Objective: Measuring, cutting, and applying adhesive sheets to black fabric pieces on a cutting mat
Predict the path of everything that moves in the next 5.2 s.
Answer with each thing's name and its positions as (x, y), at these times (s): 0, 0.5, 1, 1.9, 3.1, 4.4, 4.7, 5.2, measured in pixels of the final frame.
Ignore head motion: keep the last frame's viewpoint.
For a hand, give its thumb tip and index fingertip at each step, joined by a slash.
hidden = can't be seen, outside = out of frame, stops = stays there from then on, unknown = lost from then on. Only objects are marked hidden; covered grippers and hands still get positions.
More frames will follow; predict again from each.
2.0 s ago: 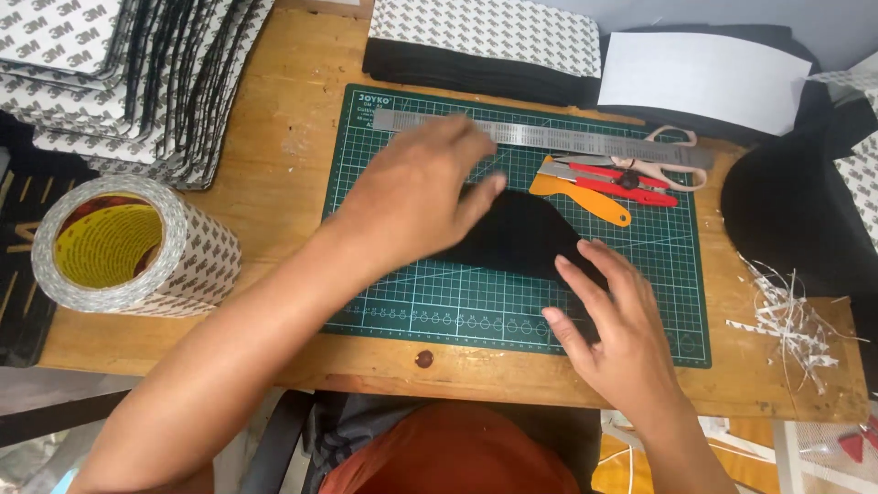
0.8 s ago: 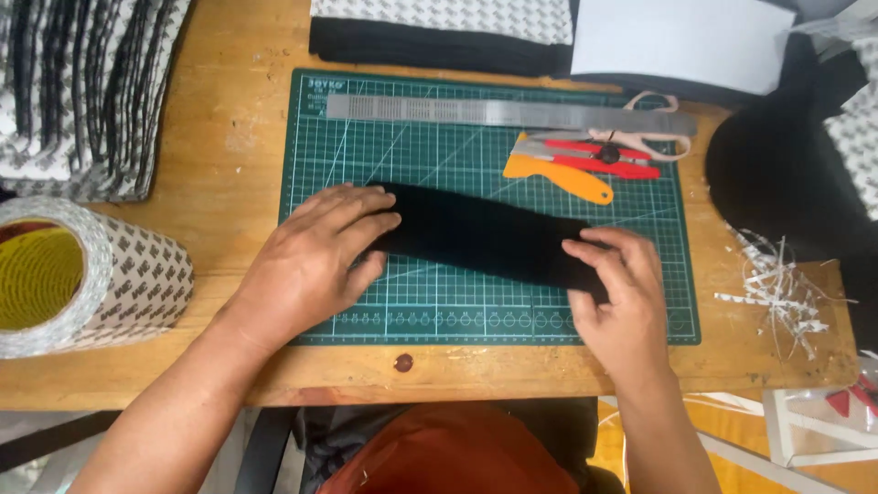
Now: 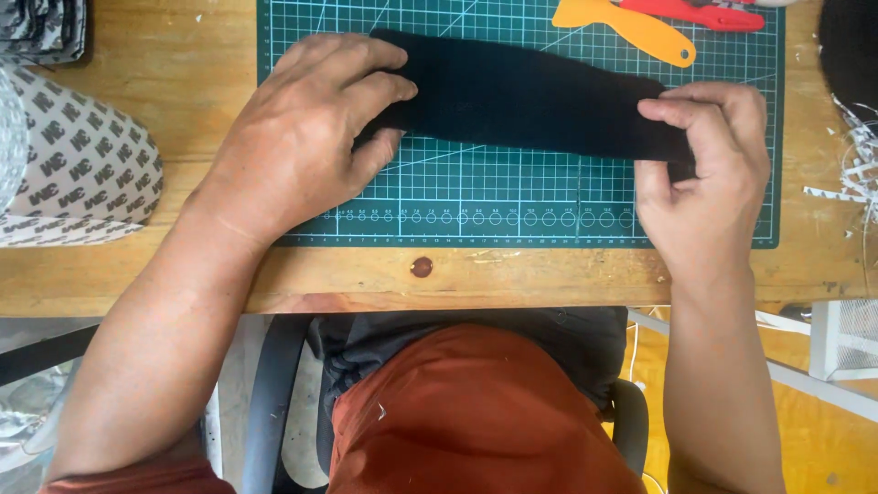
black rectangular fabric piece: (524, 99) (521, 103) (516, 103) (491, 119) (489, 129) (486, 141) stops
left hand: (395, 131)/(411, 89) (399, 133)/(412, 92) (388, 123)/(401, 86) (410, 142)/(378, 110) (439, 164)/(437, 139) outside outside outside
right hand: (668, 140)/(645, 108) (661, 141)/(643, 110) (663, 140)/(645, 105) (653, 157)/(622, 129) (608, 155)/(601, 129) outside outside outside

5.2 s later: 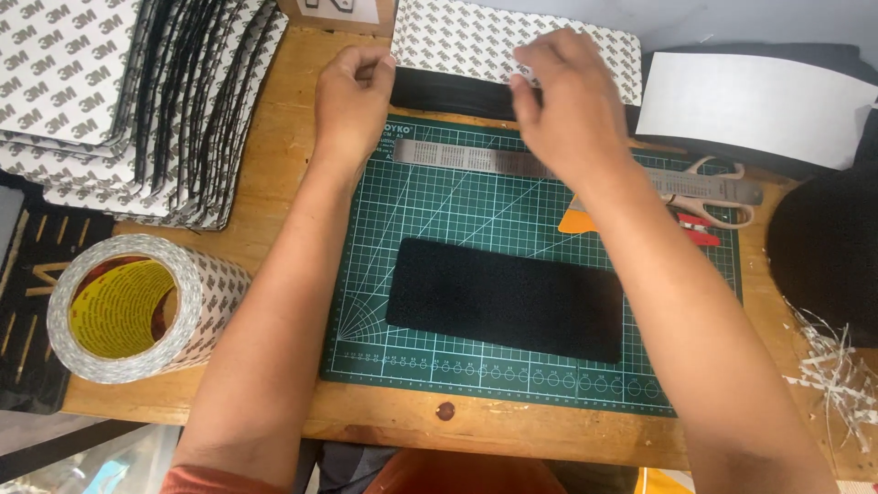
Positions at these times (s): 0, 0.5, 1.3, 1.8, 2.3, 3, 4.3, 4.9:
white 3M-printed adhesive sheet: (516, 48) (518, 50) (520, 55) (519, 51) (511, 43) (559, 52) (560, 271) (627, 191)
left hand: (388, 60)/(394, 55) (383, 63)/(393, 60) (389, 64)/(392, 67) (391, 65)/(389, 61) (397, 22)/(412, 26) (445, 37)/(451, 30) (433, 324)/(427, 253) (435, 329)/(457, 316)
right hand: (512, 82)/(514, 50) (399, 62)/(418, 39) (405, 40)/(416, 30) (446, 22)/(414, 2) outside/(522, 3) (665, 83)/(725, 37) (683, 304)/(698, 281) (724, 227)/(740, 204)

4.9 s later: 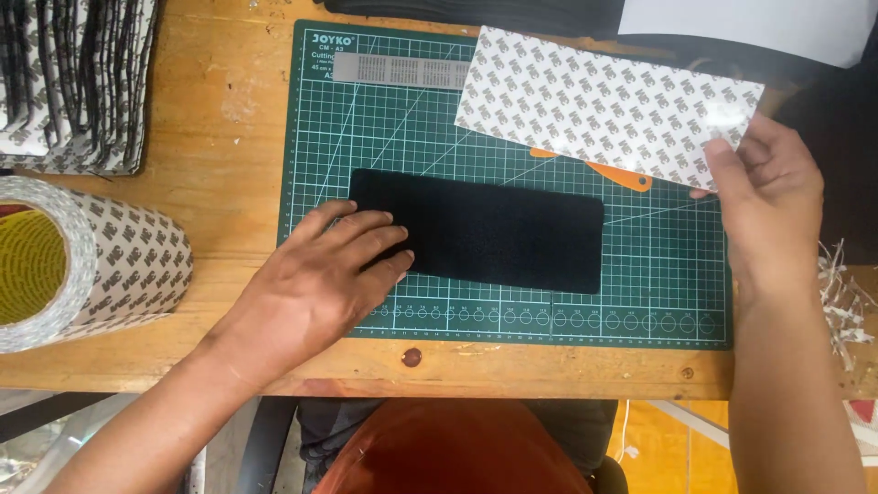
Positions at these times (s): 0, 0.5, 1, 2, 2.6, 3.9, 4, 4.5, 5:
black rectangular fabric piece: (475, 231) (488, 228) (475, 244) (478, 237) (467, 249) stops
white 3M-printed adhesive sheet: (606, 108) (593, 112) (593, 112) (593, 112) (593, 112) (501, 166) (492, 184) (480, 208) (477, 221)
left hand: (386, 272)/(409, 256) (402, 240)/(396, 227) (386, 253)/(388, 205) (384, 290)/(383, 249) (463, 345)/(473, 281) (326, 185)/(332, 190) (334, 210)/(335, 209) (347, 243)/(335, 246) (348, 252)/(330, 245)
right hand: (712, 139)/(732, 112) (594, 250)/(602, 229) (583, 248)/(609, 191) (604, 252)/(613, 219) (702, 170)/(742, 152) (648, 223)/(652, 187) (635, 235)/(634, 197) (606, 261)/(624, 208) (602, 265)/(636, 203)

